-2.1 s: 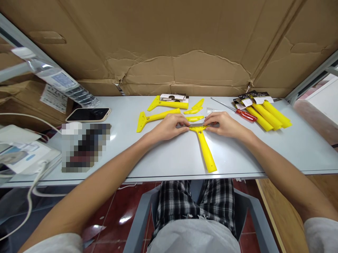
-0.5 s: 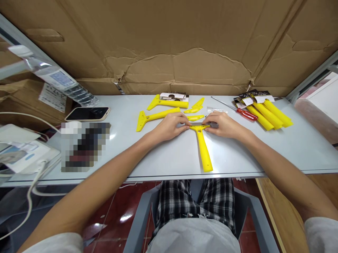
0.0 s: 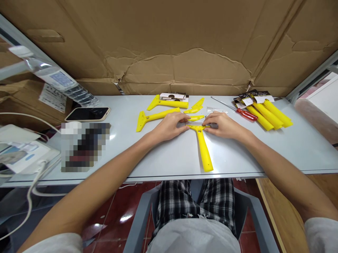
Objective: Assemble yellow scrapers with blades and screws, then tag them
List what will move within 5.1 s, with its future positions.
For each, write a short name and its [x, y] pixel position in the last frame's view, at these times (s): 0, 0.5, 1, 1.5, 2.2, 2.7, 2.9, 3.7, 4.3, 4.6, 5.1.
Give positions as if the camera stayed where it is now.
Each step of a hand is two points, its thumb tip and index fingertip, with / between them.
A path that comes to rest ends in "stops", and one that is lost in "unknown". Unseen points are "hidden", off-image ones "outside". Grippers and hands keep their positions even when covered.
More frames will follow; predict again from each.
left hand: [189, 127]/[190, 120] [190, 128]/[191, 119] [191, 128]/[192, 124] [190, 127]/[191, 125] [190, 127]/[191, 126] [190, 127]/[191, 127] [190, 127]/[190, 126] [186, 117]/[188, 113] [180, 122]/[182, 117] stops
right hand: [205, 129]/[201, 127] [205, 129]/[200, 123] [205, 129]/[202, 126] [205, 128]/[202, 126] [205, 128]/[202, 125] [205, 128]/[203, 126] [206, 127]/[203, 123] [213, 113]/[209, 104] [213, 107]/[208, 105] [202, 109]/[198, 108] [201, 113]/[200, 112]

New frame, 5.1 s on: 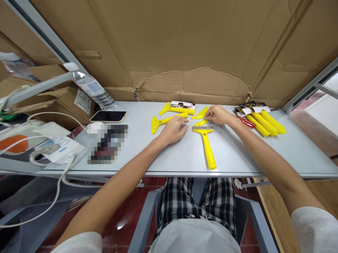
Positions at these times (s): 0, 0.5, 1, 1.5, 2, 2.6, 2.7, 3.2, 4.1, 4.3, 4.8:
yellow blade clamp plate: [201, 124] [201, 119] [203, 123] [203, 129] [200, 122] [202, 126] [202, 127] [202, 128] stops
left hand: [187, 126]/[189, 123] [187, 126]/[190, 124] [197, 116]/[198, 115] [204, 122]/[201, 119] [196, 119]/[193, 117] [197, 128]/[198, 124] [197, 129]/[198, 125] [196, 129]/[197, 127] stops
right hand: [206, 119]/[204, 119] [207, 122]/[208, 119] [204, 124]/[205, 120] [202, 127]/[200, 125] [205, 126]/[206, 124] [209, 128]/[208, 125] [209, 128]/[209, 126] [208, 130]/[209, 129] [208, 133]/[205, 127] stops

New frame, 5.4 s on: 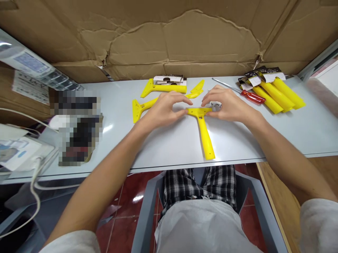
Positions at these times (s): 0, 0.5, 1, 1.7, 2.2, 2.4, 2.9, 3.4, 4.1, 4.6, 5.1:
small metal screw: hidden hidden hidden hidden hidden hidden hidden hidden hidden [219, 106] [202, 104]
left hand: [188, 110]/[192, 106] [185, 129]/[182, 117] [187, 131]/[183, 117] [185, 132]/[181, 118] [184, 132]/[181, 118] [184, 132]/[181, 118] [186, 132]/[184, 120] [186, 132]/[184, 120] [185, 132]/[183, 119] [185, 132]/[184, 120] [191, 115]/[193, 104]
right hand: [205, 113]/[201, 107] [221, 128]/[224, 111] [222, 128]/[227, 112] [223, 129]/[223, 114] [223, 129]/[223, 115] [223, 129]/[223, 115] [223, 129]/[223, 116] [223, 129]/[222, 118] [226, 108]/[224, 107] [226, 108]/[223, 109] [204, 103]/[203, 106]

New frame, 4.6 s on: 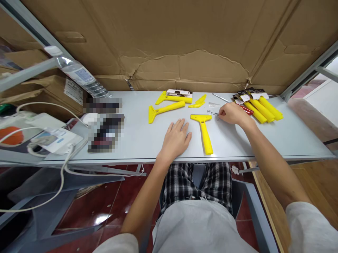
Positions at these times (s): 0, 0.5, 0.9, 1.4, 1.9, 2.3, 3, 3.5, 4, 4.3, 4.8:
small metal screw: [217, 115] [203, 111] [196, 114] [195, 115] [194, 115] [194, 116] stops
left hand: [189, 133]/[188, 124] [194, 120]/[196, 112] [193, 120]/[194, 115] [192, 119]/[194, 116] [192, 119]/[195, 114] [192, 119]/[195, 115] [192, 119]/[194, 116] [191, 120]/[194, 112] [187, 122]/[189, 116] [188, 127]/[188, 119] [187, 127]/[188, 119]
right hand: [222, 116]/[220, 117] [206, 111]/[205, 113] [198, 112]/[197, 113] [197, 115]/[195, 116] [197, 116]/[196, 117] [201, 114]/[195, 117] [202, 114]/[195, 117] [211, 101]/[207, 103] [225, 118]/[223, 111] [223, 122]/[223, 113] [222, 124]/[223, 114]

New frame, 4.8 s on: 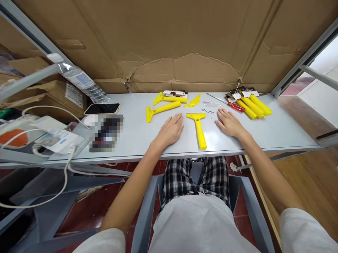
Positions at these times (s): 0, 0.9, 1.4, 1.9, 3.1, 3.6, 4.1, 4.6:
yellow scraper handle: [200, 131] [200, 131] [200, 131] [200, 131] [190, 131] [186, 130] [186, 129] [184, 128]
left hand: [182, 125]/[184, 118] [182, 126]/[183, 117] [182, 126]/[184, 118] [189, 123]/[185, 118] [193, 125]/[189, 117] [190, 123]/[188, 116] [194, 120]/[191, 121] [191, 116]/[191, 124]
right hand: [216, 121]/[217, 112] [216, 121]/[216, 112] [216, 122]/[216, 113] [215, 122]/[215, 113] [216, 124]/[215, 115] [217, 119]/[215, 112] [215, 113]/[212, 115] [210, 110]/[208, 112]

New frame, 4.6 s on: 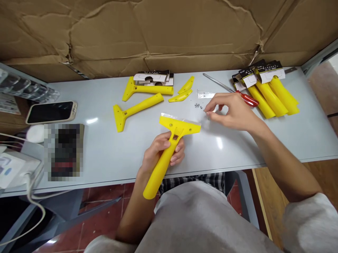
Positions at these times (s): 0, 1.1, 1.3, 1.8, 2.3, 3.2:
yellow scraper handle: [166, 157] [168, 157] [168, 157] [169, 155] [173, 135] [174, 127]
steel scraper blade: [181, 119] [177, 119] [177, 119] [177, 118] [180, 97] [182, 94]
small metal nut: [205, 112] [192, 130] [192, 132] [191, 129] [194, 110] [192, 105]
left hand: [173, 142]/[176, 148] [180, 148]/[177, 150] [180, 149]/[178, 150] [183, 146]/[179, 149] [187, 125]/[182, 126] [185, 117]/[181, 120]
right hand: [207, 114]/[205, 114] [192, 136]/[190, 131] [191, 138]/[189, 133] [189, 134]/[190, 130] [189, 113]/[194, 111] [186, 105]/[196, 95]

